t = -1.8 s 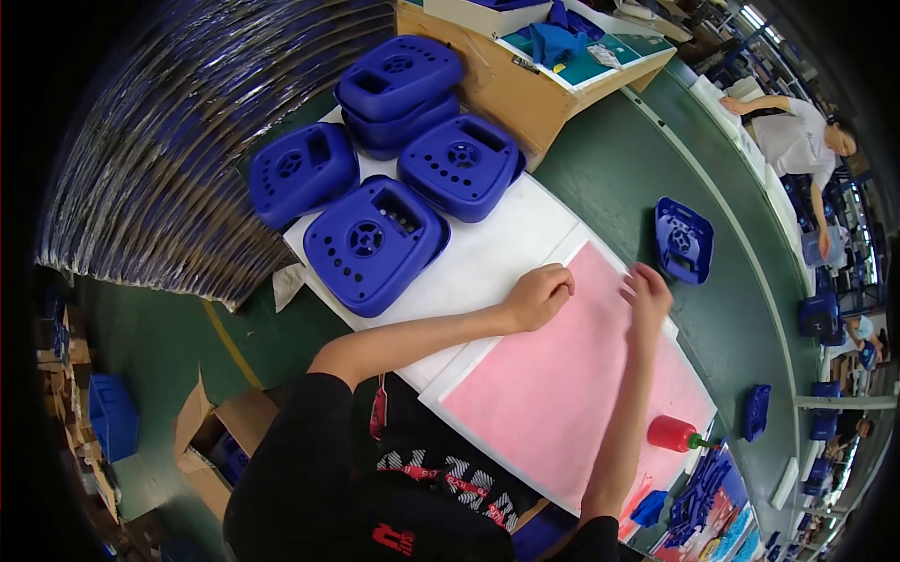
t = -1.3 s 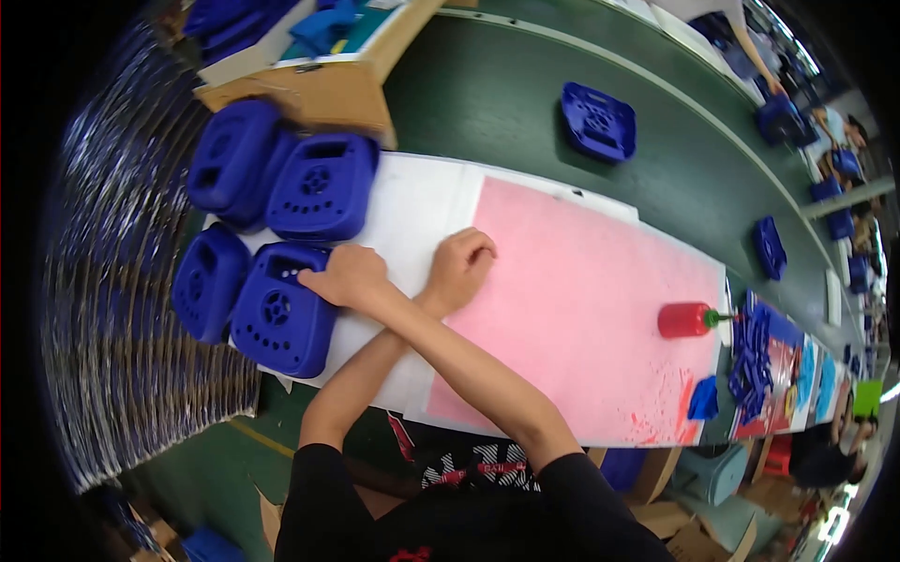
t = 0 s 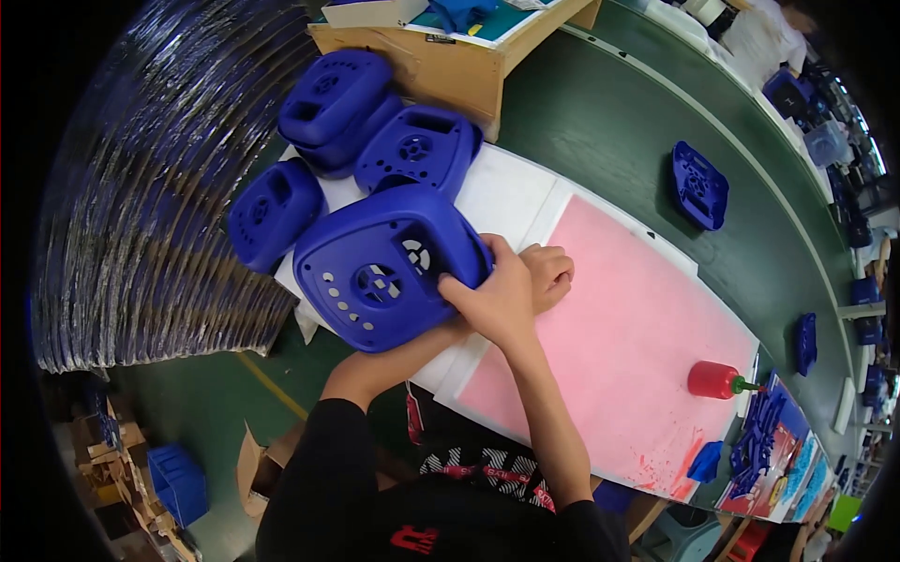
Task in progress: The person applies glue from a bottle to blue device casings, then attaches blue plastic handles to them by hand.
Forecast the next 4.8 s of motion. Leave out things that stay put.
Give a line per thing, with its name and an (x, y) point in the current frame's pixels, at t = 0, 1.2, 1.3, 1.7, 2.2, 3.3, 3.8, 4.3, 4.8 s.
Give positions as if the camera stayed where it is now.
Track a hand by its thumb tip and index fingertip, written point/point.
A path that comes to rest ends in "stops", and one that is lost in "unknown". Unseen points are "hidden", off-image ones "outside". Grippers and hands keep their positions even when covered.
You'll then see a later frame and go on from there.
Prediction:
blue plastic device casing: (387, 270) (600, 393) (601, 395) (591, 401) (607, 384) (669, 276) stops
blue plastic device casing: (475, 256) (558, 340) (561, 341) (559, 347) (551, 323) (575, 374) (581, 346) (615, 370) (614, 401)
red glue bottle with green nozzle: (714, 379) (714, 379) (714, 379) (714, 379) (714, 379) (714, 379) (703, 360) (749, 372) (711, 378)
left hand: (567, 279)/(565, 278) (569, 313)/(595, 293) (569, 310)/(595, 294) (562, 310)/(582, 297) (557, 317)/(589, 287) (575, 316)/(593, 299) (591, 291)/(608, 281) (611, 313)/(634, 292) (604, 345)/(632, 316)
right hand: (446, 280)/(475, 246) (534, 478)/(557, 447) (559, 467)/(589, 425) (553, 464)/(585, 422) (581, 459)/(616, 410) (705, 390)/(699, 355) (716, 377)/(709, 347) (758, 390)/(750, 342) (689, 382)/(726, 347)

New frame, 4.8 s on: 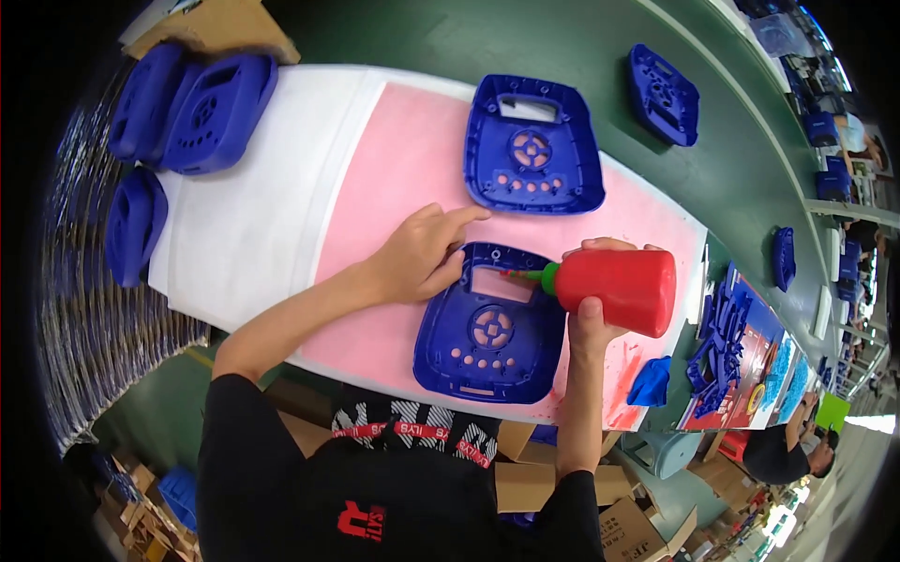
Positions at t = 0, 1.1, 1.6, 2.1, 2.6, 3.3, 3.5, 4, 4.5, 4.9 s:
blue plastic device casing: (491, 325) (485, 342) (483, 340) (480, 340) (481, 340) (483, 339) (481, 340) (483, 331) stops
red glue bottle with green nozzle: (613, 288) (564, 274) (556, 272) (560, 283) (572, 283) (614, 298) (622, 294) (619, 299) (589, 287) (591, 279)
left hand: (457, 257)/(485, 214) (458, 278)/(479, 259) (459, 278)/(481, 258) (456, 275)/(481, 258) (461, 275)/(481, 258) (455, 273)/(481, 258) (452, 270)/(477, 255) (449, 261)/(473, 248) stops
right hand: (573, 298)/(639, 240) (495, 286)/(548, 235) (489, 295)/(509, 249) (495, 280)/(526, 232) (507, 280)/(570, 215) (593, 309)/(632, 235) (606, 307)/(640, 240) (592, 302)/(635, 241) (532, 288)/(568, 238) (538, 285)/(560, 237)

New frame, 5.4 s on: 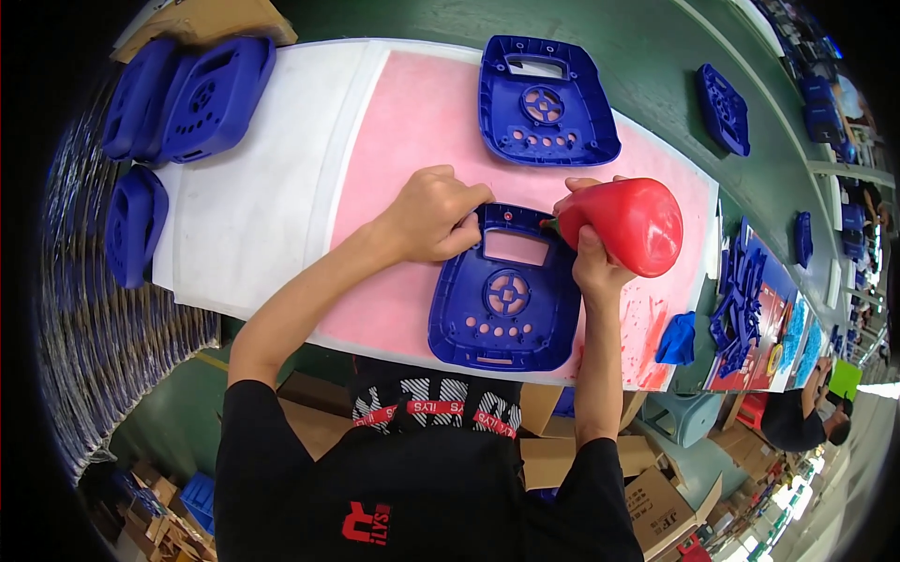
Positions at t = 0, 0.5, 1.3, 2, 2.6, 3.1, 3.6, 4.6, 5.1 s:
red glue bottle with green nozzle: (622, 225) (633, 228) (659, 240) (637, 240) (636, 242) (669, 249) (722, 268) (687, 255) (687, 255)
right hand: (566, 221)/(585, 185) (589, 227)/(627, 172) (636, 249)/(662, 183) (593, 232)/(631, 199) (607, 234)/(635, 222) (692, 249)/(663, 219) (747, 287)/(737, 244) (728, 315)/(723, 295) (752, 339)/(761, 327)

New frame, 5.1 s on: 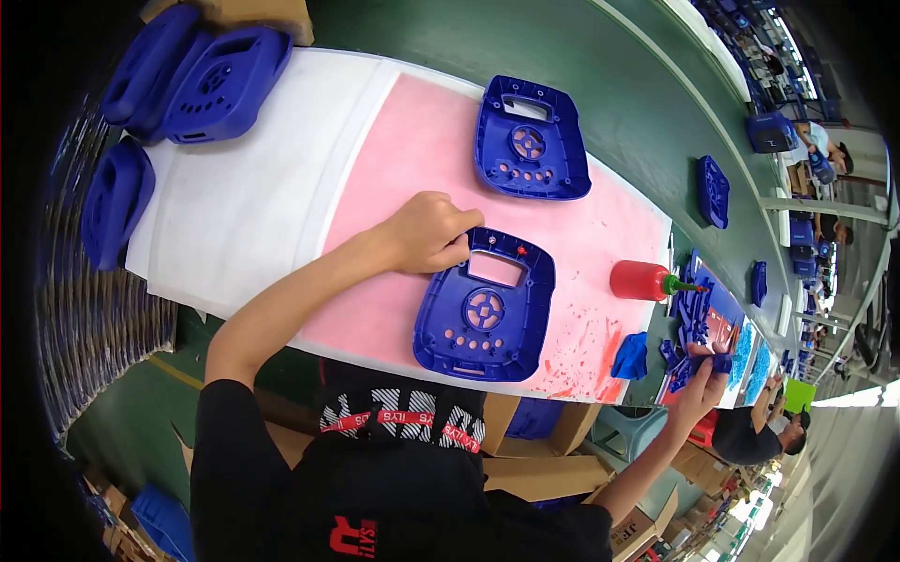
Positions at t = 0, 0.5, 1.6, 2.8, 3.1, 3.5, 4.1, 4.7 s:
blue plastic device casing: (530, 139) (530, 139) (530, 139) (530, 139) (524, 155) (459, 171) (473, 239) (464, 272)
blue plastic device casing: (484, 306) (474, 322) (476, 314) (491, 333) (476, 332) (584, 186) (624, 104) (624, 104)
blue plastic handle: (712, 364) (547, 285) (488, 251) (502, 266) (498, 270) (623, 135) (655, 123) (655, 123)
left hand: (461, 244)/(469, 231) (452, 255)/(464, 242) (455, 261)/(456, 246) (462, 239)/(480, 214) (457, 199)/(474, 186) (433, 164)/(449, 117) (438, 188)/(454, 187) (449, 216)/(492, 184)
right hand: (702, 352)/(710, 342) (549, 305)/(557, 263) (502, 290)/(494, 248) (511, 299)/(518, 247) (523, 336)/(537, 333) (604, 217)/(591, 237) (597, 215)/(582, 196) (642, 303)/(643, 256)

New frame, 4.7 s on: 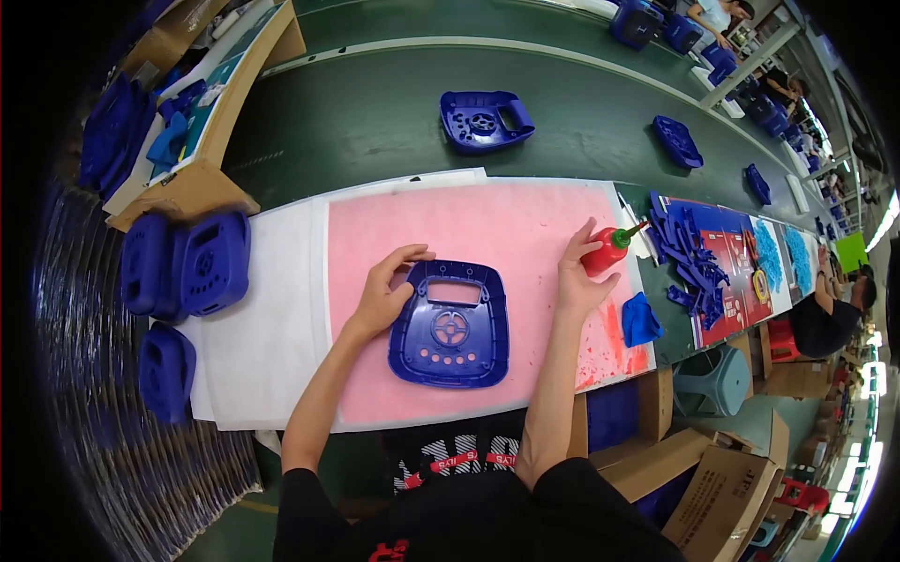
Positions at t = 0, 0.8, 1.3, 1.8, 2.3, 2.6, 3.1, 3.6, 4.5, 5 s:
blue plastic device casing: (450, 325) (455, 361) stops
red glue bottle with green nozzle: (605, 250) (474, 256) (455, 262) (455, 261) (450, 269) (449, 269) (454, 267) (463, 263) (501, 255) (510, 263)
left hand: (408, 288)/(426, 248) (401, 317)/(380, 318) (420, 305)/(404, 311) stops
right hand: (622, 267)/(597, 228) (463, 279)/(471, 217) (436, 284)/(449, 232) (437, 282)/(451, 232) (426, 305)/(441, 237) (427, 302)/(426, 255) (434, 289)/(442, 242) (446, 287)/(448, 240) (499, 270)/(502, 212) (505, 279)/(514, 223)

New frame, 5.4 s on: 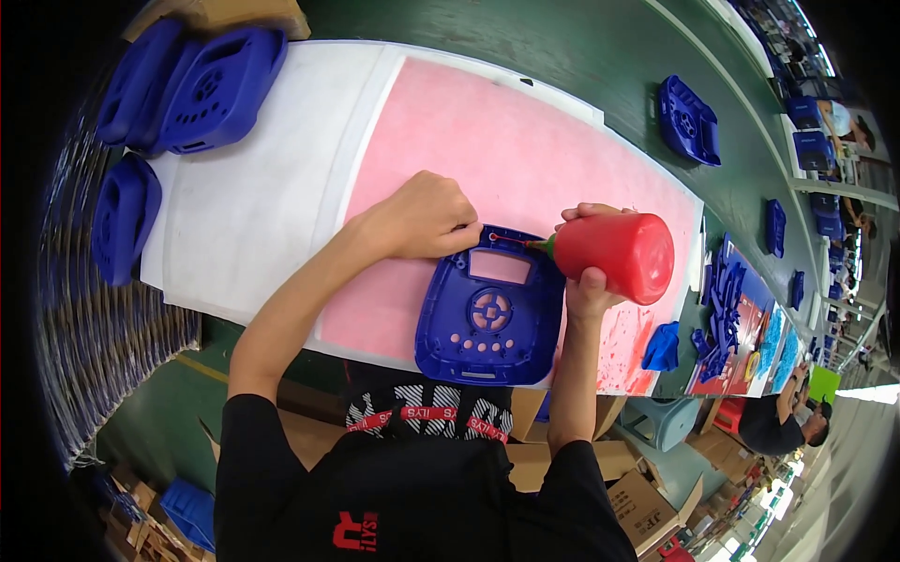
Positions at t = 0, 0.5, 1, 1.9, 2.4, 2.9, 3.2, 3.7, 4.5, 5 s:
red glue bottle with green nozzle: (613, 254) (601, 251) (604, 250) (621, 257) (648, 257) (643, 254) (604, 273) (644, 266) (671, 250) (658, 244)
right hand: (587, 276)/(622, 204) (562, 263)/(597, 202) (571, 259)/(606, 202) (597, 270)/(629, 208) (675, 277)/(658, 211) (673, 260)/(647, 221) (590, 290)/(624, 226) (678, 281)/(653, 235) (683, 250)/(669, 232) (685, 321)/(677, 310)

